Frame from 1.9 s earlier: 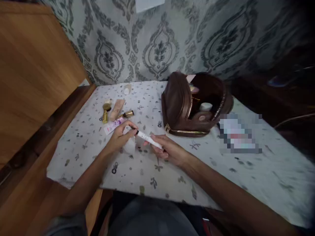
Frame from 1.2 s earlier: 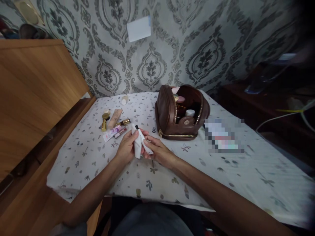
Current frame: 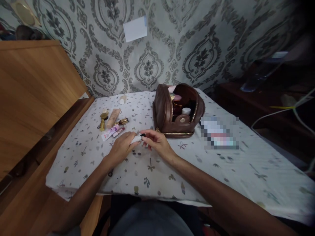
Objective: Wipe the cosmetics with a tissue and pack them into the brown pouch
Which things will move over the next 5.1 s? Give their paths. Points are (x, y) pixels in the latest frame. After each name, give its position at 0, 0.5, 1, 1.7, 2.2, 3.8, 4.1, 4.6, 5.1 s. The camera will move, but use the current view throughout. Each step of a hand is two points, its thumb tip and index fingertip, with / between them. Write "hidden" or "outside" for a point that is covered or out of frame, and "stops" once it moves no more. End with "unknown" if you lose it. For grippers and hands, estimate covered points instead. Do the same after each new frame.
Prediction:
white tube with black cap: (135, 139) (136, 140) (134, 128) (132, 139) (129, 137) (138, 126) (134, 131) (135, 130) (137, 126)
white tissue: (134, 141) (134, 134) (119, 137) (129, 147) (127, 146) (141, 143) (132, 137) (137, 143) (136, 140)
left hand: (139, 141)/(137, 141) (137, 132)/(135, 140) (115, 121)/(123, 128) (129, 123)/(128, 131) (120, 121)/(124, 129) (144, 143)/(144, 140) (133, 130)/(133, 129) (138, 133)/(139, 132) (142, 134)/(142, 132)
right hand: (142, 137)/(139, 133) (138, 141)/(142, 141) (146, 133)/(148, 133) (136, 145)/(141, 146) (136, 144)/(140, 146) (140, 139)/(147, 140) (141, 142)/(144, 144) (141, 141)/(142, 143) (145, 139)/(144, 145)

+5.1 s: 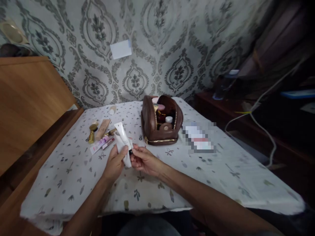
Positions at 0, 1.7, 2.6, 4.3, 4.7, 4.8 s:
white tube with black cap: (124, 136) (162, 111) hidden hidden hidden hidden
white tissue: (123, 151) (166, 139) (167, 143) (168, 136) stops
brown leather pouch: (161, 121) (167, 113) (167, 114) (161, 111) stops
left hand: (127, 145)/(129, 142) (161, 142)/(169, 128) (160, 146)/(165, 131) (157, 142)/(167, 125) stops
right hand: (131, 150)/(131, 155) (163, 107)/(165, 112) unknown

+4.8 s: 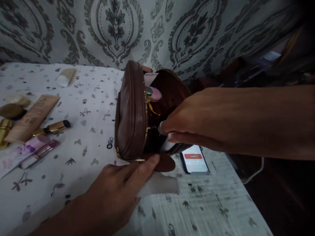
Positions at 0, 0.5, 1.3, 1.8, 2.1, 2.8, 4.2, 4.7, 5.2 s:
white tube with black cap: hidden (166, 148) (165, 142) hidden hidden hidden (174, 150) (174, 150) (171, 144)
white tissue: (160, 186) (169, 195) (187, 163) (196, 144) (200, 143) (195, 136) (159, 232) (147, 231) (127, 221)
brown leather pouch: (153, 115) (151, 116) (152, 113) (154, 116) (153, 116) (152, 116) (148, 120) (147, 119) (152, 119)
left hand: (132, 180)/(162, 154) (138, 186)/(165, 162) unknown

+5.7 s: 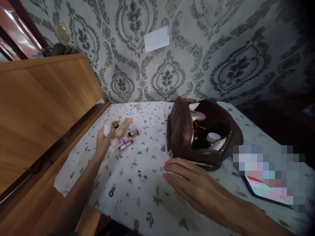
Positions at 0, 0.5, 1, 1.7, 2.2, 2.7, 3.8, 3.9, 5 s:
white tissue: (107, 130) (104, 119) (115, 122) (112, 132) (107, 130) (107, 130) (131, 132) (131, 136) (151, 152)
gold and black cosmetic bottle: (132, 134) (132, 134) (132, 134) (132, 134) (132, 134) (132, 134) (135, 128) (137, 133) (150, 158)
left hand: (114, 129)/(113, 129) (108, 117)/(108, 123) (113, 121)/(114, 121) (115, 133)/(111, 133) (111, 131)/(110, 133) (112, 131)/(110, 133) (133, 135)/(134, 126) (133, 140)/(135, 134) (156, 144)/(152, 148)
right hand: (173, 178)/(164, 182) (136, 160)/(133, 163) (137, 159)/(134, 162) (137, 161)/(134, 162) (138, 162)/(135, 164) (137, 161)/(134, 162) (144, 155)/(140, 148) (146, 155)/(145, 140) (148, 165)/(153, 166)

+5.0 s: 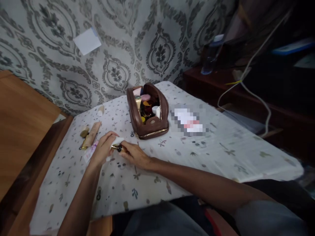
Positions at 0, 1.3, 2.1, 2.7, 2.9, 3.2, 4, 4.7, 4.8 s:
white tissue: (116, 142) (117, 144) (109, 144) (114, 148) (110, 146) (110, 146) (113, 154) stops
gold and black cosmetic bottle: (118, 147) (118, 142) (117, 151) (119, 148) (119, 150) (119, 150) (119, 150) (118, 157) (117, 158)
left hand: (116, 134)/(117, 138) (116, 144)/(118, 142) (108, 142)/(109, 139) (113, 147)/(115, 145) (109, 145)/(111, 143) (109, 144)/(110, 143) (113, 154)/(116, 152) (111, 152)/(114, 149) (112, 152)/(114, 149)
right hand: (118, 153)/(123, 152) (117, 147)/(120, 146) (117, 148)/(114, 146) (118, 146)/(115, 141) (117, 146)/(115, 144) (117, 148)/(115, 146) (117, 148)/(116, 138) (116, 151)/(114, 145) (116, 152)/(115, 147)

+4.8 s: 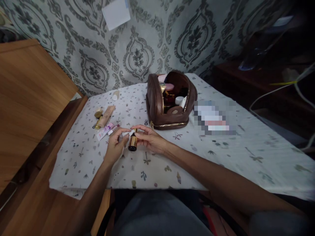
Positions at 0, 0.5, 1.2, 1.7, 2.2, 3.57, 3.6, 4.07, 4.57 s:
white tissue: (129, 134) (123, 147) (135, 134) (124, 132) (124, 133) (122, 142) (122, 141) (165, 123) (170, 123)
gold and black cosmetic bottle: (133, 140) (134, 134) (130, 133) (131, 135) (132, 137) (133, 132) (134, 131) (202, 87) (209, 71)
left hand: (129, 134)/(131, 132) (125, 139)/(125, 136) (131, 138)/(135, 133) (126, 133)/(128, 129) (124, 131)/(126, 128) (127, 132)/(126, 123) (127, 132)/(126, 123) (170, 125)/(167, 108) (173, 124)/(174, 114)
right hand: (135, 134)/(131, 130) (137, 128)/(139, 127) (131, 140)/(137, 135) (131, 138)/(134, 133) (131, 140)/(129, 134) (135, 127)/(138, 131) (136, 126)/(138, 130) (219, 83)/(216, 82) (223, 60)/(228, 59)

